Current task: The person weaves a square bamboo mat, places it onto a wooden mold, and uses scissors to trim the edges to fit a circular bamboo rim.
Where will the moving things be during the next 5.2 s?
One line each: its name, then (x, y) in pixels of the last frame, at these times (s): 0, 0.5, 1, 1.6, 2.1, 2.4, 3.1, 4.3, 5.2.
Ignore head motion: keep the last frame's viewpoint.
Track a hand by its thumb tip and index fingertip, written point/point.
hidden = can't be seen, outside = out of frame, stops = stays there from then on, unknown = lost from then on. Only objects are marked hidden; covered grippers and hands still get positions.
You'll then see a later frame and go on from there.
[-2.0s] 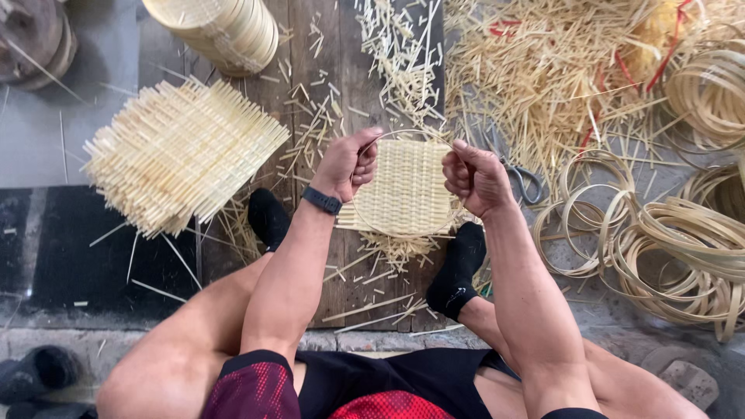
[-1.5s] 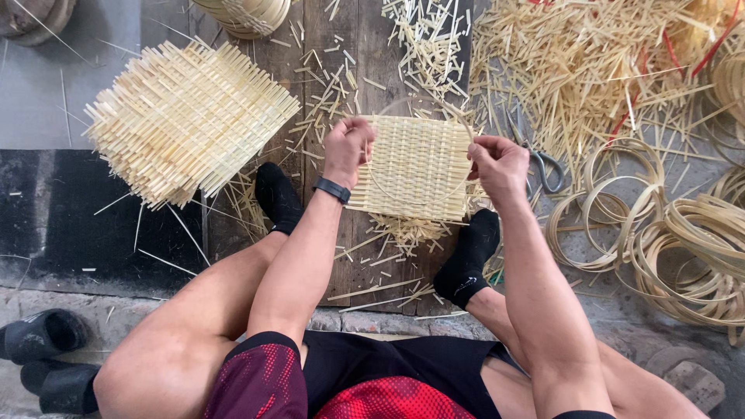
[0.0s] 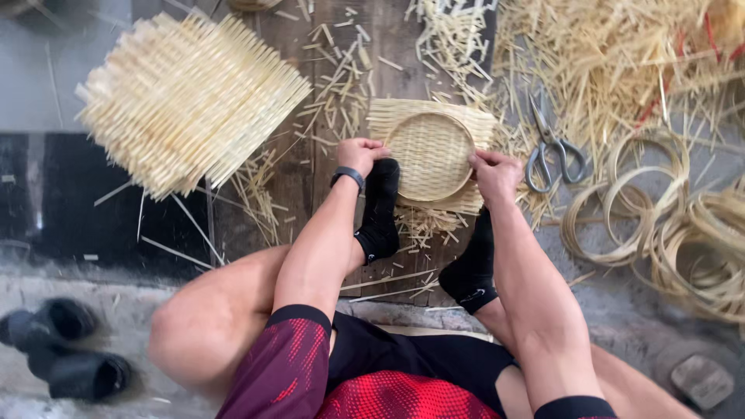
bamboo rim ring: (430, 157) (429, 173) (432, 165) (419, 166) (434, 172) (432, 183) (433, 166) (431, 171) (430, 172)
woven bamboo mat: (430, 155) (430, 155) (437, 162) (414, 172) (430, 171) (425, 175) (426, 168) (426, 175) (422, 174)
round wooden mold: hidden hidden hidden hidden (421, 186) (429, 178) (432, 165) (431, 171) (430, 172)
large metal scissors: (548, 142) (548, 142) (548, 142) (548, 142) (548, 142) (548, 142) (525, 189) (486, 183) (488, 176)
left hand: (386, 152)/(380, 147) (386, 162)/(380, 155) (427, 126)/(433, 122) (428, 119)/(421, 121) (446, 161)/(438, 136) (411, 205)/(426, 199) (450, 191)/(450, 150) (446, 199)/(454, 157) (446, 200)/(444, 149)
right hand: (470, 156)/(475, 151) (468, 178)/(477, 169) (395, 191)/(398, 159) (440, 125)/(438, 128) (567, 176)/(571, 175) (557, 213)/(560, 209) (511, 212)/(520, 207) (496, 201)/(507, 197) (496, 188)/(513, 181)

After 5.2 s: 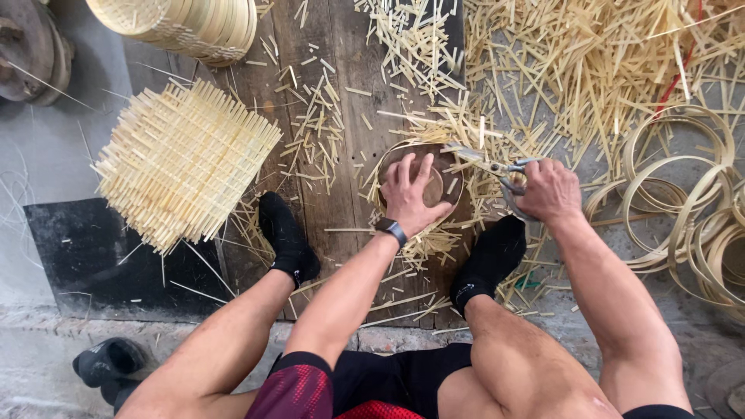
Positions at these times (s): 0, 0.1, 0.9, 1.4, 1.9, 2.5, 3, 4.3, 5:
round wooden mold: (421, 183) (422, 186) (421, 184) (424, 185) (421, 189) (420, 186) (419, 187) (416, 192) (426, 198)
large metal scissors: (498, 172) (490, 171) (485, 165) (480, 166) (481, 176) (492, 174) (499, 168) (546, 145) (544, 153)
left hand: (446, 208)/(431, 157) (442, 209)/(438, 159) (439, 206)/(432, 156) (437, 211)/(442, 165) (449, 199)/(424, 158) (448, 208)/(428, 158) (441, 214)/(444, 172) (395, 163)/(375, 148) (434, 156)/(426, 148)
right hand: (513, 183)/(536, 171) (495, 187)/(523, 170) (495, 186)/(523, 166) (492, 187)/(516, 162) (487, 198)/(517, 179) (513, 189)/(526, 180) (511, 185)/(534, 174) (529, 187)/(568, 166) (461, 185)/(466, 179)

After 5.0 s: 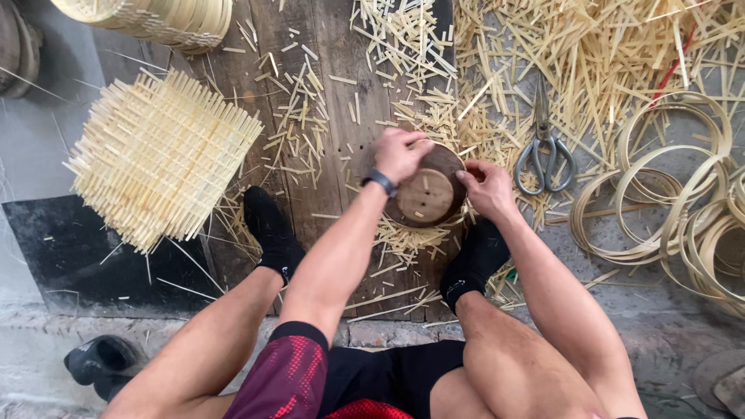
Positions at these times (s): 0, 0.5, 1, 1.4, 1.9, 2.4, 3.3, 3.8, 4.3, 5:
bamboo rim ring: (423, 185) (428, 181) (427, 182) (431, 185) (435, 171) (446, 179) (333, 14) hidden hidden hidden
woven bamboo mat: hidden hidden hidden hidden hidden (446, 179) (333, 14) hidden hidden hidden
round wooden mold: (423, 187) (428, 184) (427, 182) (431, 183) (436, 170) (455, 194) (493, 207) (431, 162) (419, 163) hidden
woven bamboo mat: (166, 154) (166, 154) (166, 154) (166, 154) (166, 154) (166, 154) (166, 154) (166, 154) (198, 146) (403, 171)
left hand: (431, 143)/(422, 134) (441, 135)/(436, 135) (389, 155)/(385, 155) (393, 164)/(389, 159) (405, 198)/(408, 190) (433, 197)/(432, 166) (312, 115)/(315, 111) (387, 169)/(374, 155) (244, 161)/(244, 145) (366, 175)/(360, 162)
right hand: (460, 173)/(464, 166) (466, 170)/(469, 169) (471, 189)/(476, 185) (473, 184)/(473, 184) (462, 196)/(457, 197) (432, 203)/(464, 171) (506, 221)/(509, 190) (454, 182)/(444, 189) (473, 176)/(468, 179) (452, 179)/(459, 167)

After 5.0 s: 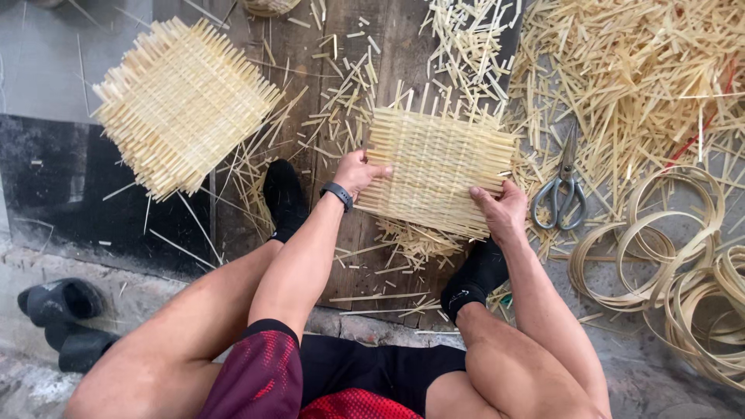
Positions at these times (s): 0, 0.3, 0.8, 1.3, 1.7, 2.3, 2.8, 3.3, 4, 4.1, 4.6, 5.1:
bamboo rim ring: hidden hidden hidden (660, 245) (669, 159) (518, 144) (502, 240) (502, 217) (480, 195) (476, 210) (449, 159) (440, 169)
left hand: (392, 168)/(386, 155) (392, 166)/(376, 147) (419, 213)/(446, 177) (417, 212)/(448, 175) (427, 217)/(450, 173) (449, 130)/(465, 130) (513, 127)/(487, 188) (476, 140)/(491, 186) (392, 144)/(400, 174) (399, 141)/(409, 162) (395, 113)/(403, 127) (393, 155)/(393, 151)
right hand: (472, 189)/(479, 180) (473, 188)/(481, 179) (553, 186)/(562, 183) (618, 240)/(625, 242) (672, 212)/(668, 205) (523, 205)/(554, 181) (511, 193)/(512, 174) (534, 159)/(546, 143) (592, 163)/(546, 182) (573, 161)/(545, 190) (509, 159)/(507, 157) (488, 171)/(494, 165)

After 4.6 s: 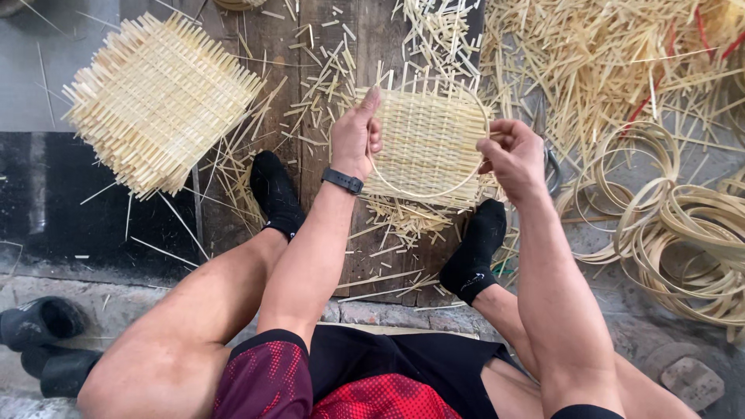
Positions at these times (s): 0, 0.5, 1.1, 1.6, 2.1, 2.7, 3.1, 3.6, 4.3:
large metal scissors: (544, 157) (544, 157) (544, 157) (544, 157) (544, 157) (544, 157) (544, 157) (544, 157) (525, 158)
bamboo rim ring: (428, 137) (416, 155) (417, 154) (418, 153) (417, 152) (428, 148) (420, 151) (424, 143) (417, 159)
left hand: (373, 96)/(381, 111) (369, 145)/(370, 141) (371, 144)/(369, 143) (372, 144)/(370, 140) (378, 128)/(378, 126) (425, 106)/(429, 100) (423, 105)/(429, 104) (434, 136)/(433, 111) (441, 171)/(412, 124)
right hand: (483, 132)/(481, 131) (462, 152)/(467, 146) (461, 149)/(468, 144) (462, 152)/(465, 147) (433, 172)/(451, 128) (402, 187)/(401, 141) (437, 109)/(437, 116) (570, 121)/(570, 123) (514, 191)/(537, 175)

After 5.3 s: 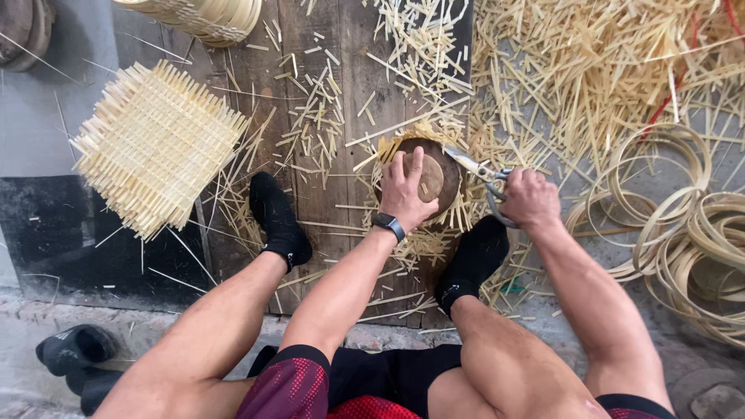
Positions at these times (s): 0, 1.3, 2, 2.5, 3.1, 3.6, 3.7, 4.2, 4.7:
large metal scissors: (485, 176) (493, 171) (494, 170) (489, 167) (499, 164) (483, 165) (478, 161) (549, 149) (545, 151)
left hand: (434, 202)/(419, 146) (440, 208)/(432, 151) (409, 220)/(450, 180) (414, 217)/(446, 173) (434, 200)/(425, 147) (433, 201)/(436, 150) (431, 206)/(446, 158) (418, 140)/(406, 121) (438, 143)/(431, 142)
right hand: (502, 189)/(516, 181) (499, 188)/(522, 177) (509, 185)/(518, 171) (503, 183)/(518, 179) (509, 185)/(528, 172) (491, 187)/(517, 173) (493, 182)/(514, 164) (517, 183)/(533, 179) (459, 175)/(462, 181)

